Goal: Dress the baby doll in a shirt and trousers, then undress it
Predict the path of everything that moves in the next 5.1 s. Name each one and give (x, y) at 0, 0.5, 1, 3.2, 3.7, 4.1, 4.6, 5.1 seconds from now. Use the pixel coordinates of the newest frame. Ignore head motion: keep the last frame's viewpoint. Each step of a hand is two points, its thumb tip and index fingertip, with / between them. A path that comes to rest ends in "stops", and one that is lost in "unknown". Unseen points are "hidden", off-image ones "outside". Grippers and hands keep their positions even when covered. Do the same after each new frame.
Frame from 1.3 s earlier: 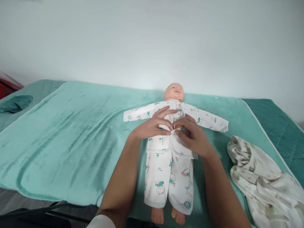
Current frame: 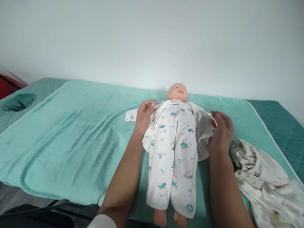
white baby shirt with teal print: (202, 125) (151, 123) (196, 127) (202, 124) (202, 124) (202, 124) (198, 130) (200, 129)
left hand: (154, 104)/(155, 104) (148, 106)/(147, 107) (157, 109)/(163, 105) unknown
right hand: (216, 117)/(216, 115) (194, 111)/(193, 106) (197, 110)/(191, 103) unknown

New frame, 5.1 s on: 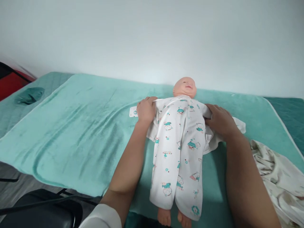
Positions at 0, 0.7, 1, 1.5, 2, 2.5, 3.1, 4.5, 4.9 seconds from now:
baby doll with white cloth body: (181, 130) (181, 130) (181, 130) (181, 130) (183, 129) (194, 129) (186, 130) (185, 133) (180, 130)
white baby shirt with teal print: (207, 127) (206, 122) (207, 122) (157, 123) (158, 123) (163, 123) (160, 126) (214, 128) (214, 133)
left hand: (152, 104)/(158, 99) (158, 109)/(165, 100) (158, 111)/(162, 101) (153, 108)/(158, 99) (152, 106)/(154, 98) (147, 108)/(151, 103) (153, 109)/(156, 100) (210, 115)/(210, 114) (209, 115)/(209, 110)
right hand: (206, 118)/(203, 107) (206, 117)/(204, 106) (210, 118)/(204, 104) (160, 108)/(159, 103) (158, 109)/(160, 105) (173, 103)/(174, 101) (162, 107)/(162, 104) (216, 110)/(211, 109) (214, 109)/(211, 109)

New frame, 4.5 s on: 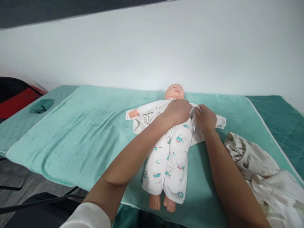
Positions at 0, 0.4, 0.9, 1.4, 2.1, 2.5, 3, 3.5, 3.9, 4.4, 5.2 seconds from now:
baby doll with white cloth body: (171, 130) (170, 129) (167, 127) (163, 127) (162, 129) (162, 130) (157, 128) stops
white baby shirt with teal print: (196, 124) (197, 128) (198, 128) (196, 125) (197, 127) (194, 129) (190, 128) stops
white baby trousers with teal print: (169, 155) (169, 155) (169, 155) (169, 155) (169, 155) (169, 155) (169, 155) (161, 148) (161, 152) (162, 152) (163, 157)
left hand: (189, 113)/(191, 112) (193, 114)/(194, 110) (189, 116)/(191, 115) (182, 109)/(188, 107) (179, 108)/(186, 104) (189, 114)/(191, 110) (151, 108)/(156, 104) (156, 110)/(155, 106) (157, 112)/(154, 114) (153, 114)/(149, 115) (149, 134)/(146, 129)
right hand: (198, 109)/(196, 108) (197, 108)/(196, 109) (199, 110)/(197, 108) (205, 111)/(202, 108) (212, 112)/(210, 105) (201, 108)/(198, 101) (179, 114)/(176, 107) (165, 107)/(167, 102) (162, 112)/(168, 112) (184, 123)/(190, 134) (175, 128)/(183, 132)

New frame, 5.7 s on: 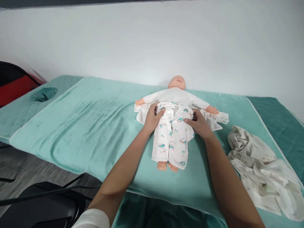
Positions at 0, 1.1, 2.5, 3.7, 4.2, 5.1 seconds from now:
white baby trousers with teal print: (172, 133) (171, 139) (172, 152) (171, 184) outside outside
left hand: (164, 109)/(161, 104) (162, 121)/(158, 124) (165, 186)/(170, 147) (161, 204)/(166, 171) unknown
right hand: (184, 119)/(187, 113) (187, 123)/(190, 125) (170, 183)/(181, 143) (175, 210)/(188, 193) unknown

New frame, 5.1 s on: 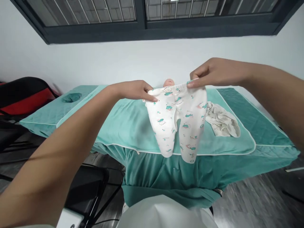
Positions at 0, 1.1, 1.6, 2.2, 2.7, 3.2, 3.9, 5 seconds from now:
baby doll with white cloth body: (169, 84) (169, 84) (167, 91) (156, 82) (127, 82) (126, 86) (130, 91) (130, 91)
white baby shirt with teal print: (184, 101) (184, 101) (184, 101) (184, 101) (184, 101) (184, 101) (174, 102) (177, 86)
white baby trousers with teal print: (177, 115) (152, 112) (147, 113) (147, 113) (147, 113) (147, 113) (151, 113) (173, 97)
left hand: (155, 89)/(148, 89) (153, 93)/(150, 94) (165, 98)/(165, 101) (156, 84)/(160, 90) (127, 86)/(130, 92) (122, 87)/(125, 94) (154, 109)/(153, 108) (172, 86)/(173, 80)
right hand: (186, 82)/(195, 88) (155, 96)/(158, 103) (172, 88)/(176, 85) (162, 80)/(165, 82) (134, 80)/(134, 80) (136, 83)/(140, 84) (169, 93)/(169, 93) unknown

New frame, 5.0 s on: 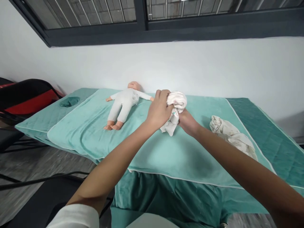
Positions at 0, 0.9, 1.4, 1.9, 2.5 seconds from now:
white baby shirt with teal print: (177, 103) (161, 119) (148, 123) (104, 162) (36, 223)
white baby trousers with teal print: (170, 119) (158, 130) (149, 133) (99, 175) outside
left hand: (170, 104)/(172, 96) (159, 121)/(152, 107) (147, 123)/(141, 118) unknown

